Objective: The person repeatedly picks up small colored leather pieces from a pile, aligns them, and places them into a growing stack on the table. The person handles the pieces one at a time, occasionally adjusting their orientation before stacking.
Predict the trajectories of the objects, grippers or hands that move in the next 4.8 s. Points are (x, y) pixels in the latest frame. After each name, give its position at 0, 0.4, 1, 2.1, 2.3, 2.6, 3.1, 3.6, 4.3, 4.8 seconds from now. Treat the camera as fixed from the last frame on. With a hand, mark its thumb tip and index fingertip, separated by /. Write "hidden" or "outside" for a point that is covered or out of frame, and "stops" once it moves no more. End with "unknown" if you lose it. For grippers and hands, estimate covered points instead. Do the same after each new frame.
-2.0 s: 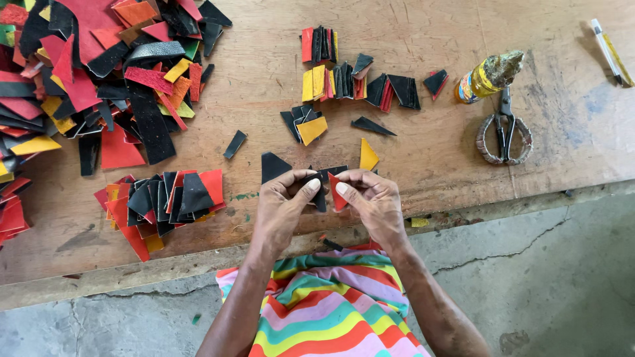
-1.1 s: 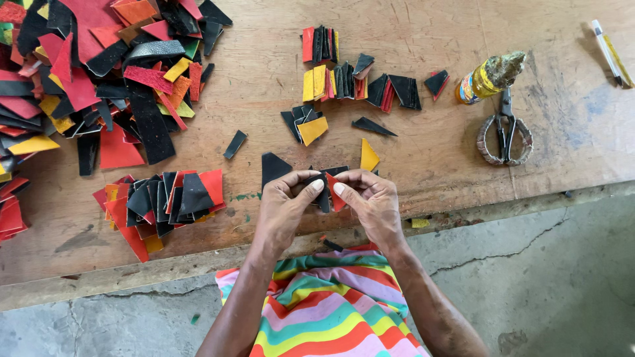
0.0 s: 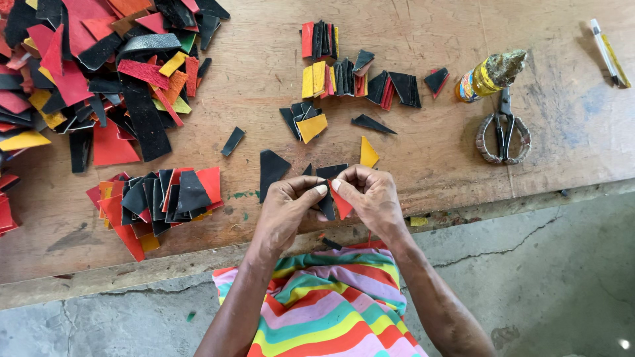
black leather piece: (325, 202) (326, 201) (322, 192) (320, 190) (317, 187) (316, 185) (316, 184) (315, 182) (317, 180) (320, 184)
red triangular leather piece: (340, 202) (340, 202) (338, 198) (336, 198) (335, 192) (334, 191) (334, 190) (333, 186) (336, 186) (339, 189)
left hand: (323, 188)/(329, 185) (324, 186)/(330, 184) (325, 192)/(327, 176) (326, 191)/(325, 178) (322, 188)/(323, 176) (321, 195)/(322, 171) (323, 194)/(323, 170) (322, 195)/(316, 165) (322, 194)/(319, 168) (324, 202)/(315, 177)
right hand: (336, 183)/(336, 185) (335, 182)/(337, 185) (339, 190)/(336, 183) (336, 189)/(335, 184) (339, 197)/(334, 180) (336, 198)/(331, 178) (336, 197)/(331, 177) (334, 200)/(329, 172) (337, 198)/(334, 197) (335, 204)/(327, 203)

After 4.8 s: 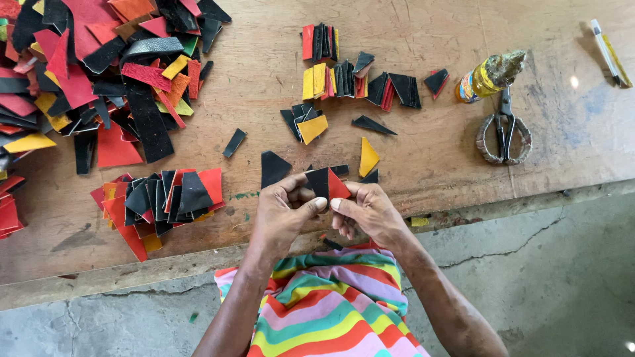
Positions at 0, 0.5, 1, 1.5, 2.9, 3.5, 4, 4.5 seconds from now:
black leather piece: (319, 182) (320, 183) (323, 184) (324, 192) (322, 213) (311, 196) (306, 200) (303, 200)
red triangular leather piece: (337, 186) (337, 186) (337, 189) (338, 203) (334, 218) (335, 204) (329, 209) (324, 211)
left hand: (323, 200)/(313, 175) (325, 204)/(327, 186) (322, 199)/(325, 182) (321, 201)/(324, 188) (325, 192)/(327, 193) (321, 194)/(316, 179) (318, 185)/(312, 168) (314, 184)/(313, 169)
right hand: (334, 201)/(326, 201) (334, 194)/(328, 201) (335, 196)/(330, 208) (336, 193)/(335, 199) (329, 197)/(334, 202) (323, 221)/(326, 210) (317, 226)/(330, 220) (313, 225)/(326, 218)

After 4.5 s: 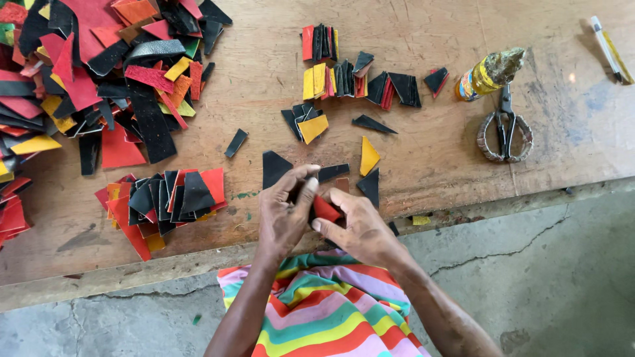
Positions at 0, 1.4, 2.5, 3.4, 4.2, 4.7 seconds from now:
black leather piece: (304, 198) hidden (208, 186) stops
red triangular leather piece: (325, 209) hidden (227, 189) stops
yellow four-sided leather piece: (314, 128) (314, 128) (313, 129) (317, 127) (358, 105) (376, 153)
left hand: (315, 182)/(314, 167) (240, 175)/(247, 149) (292, 148)/(296, 132) (305, 139)/(310, 112) (311, 136)/(303, 121) (291, 141)/(289, 122)
right hand: (314, 223)/(327, 216) (358, 204)/(356, 192) (316, 132)/(318, 118) (317, 141)/(316, 112) (372, 103)/(373, 104) (386, 165)/(385, 157)

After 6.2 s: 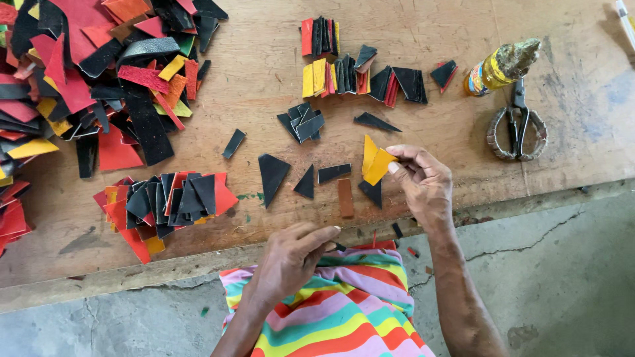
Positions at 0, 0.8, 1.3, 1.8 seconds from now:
yellow four-sided leather piece: (379, 166) (404, 158) (410, 154) (423, 138)
left hand: (328, 247)/(333, 230) (352, 238)/(356, 224) (358, 198)/(363, 185) (374, 106)/(376, 84)
right hand: (391, 168)/(392, 152) (408, 168)/(419, 143) (413, 162)/(420, 142) (431, 132)/(431, 126)

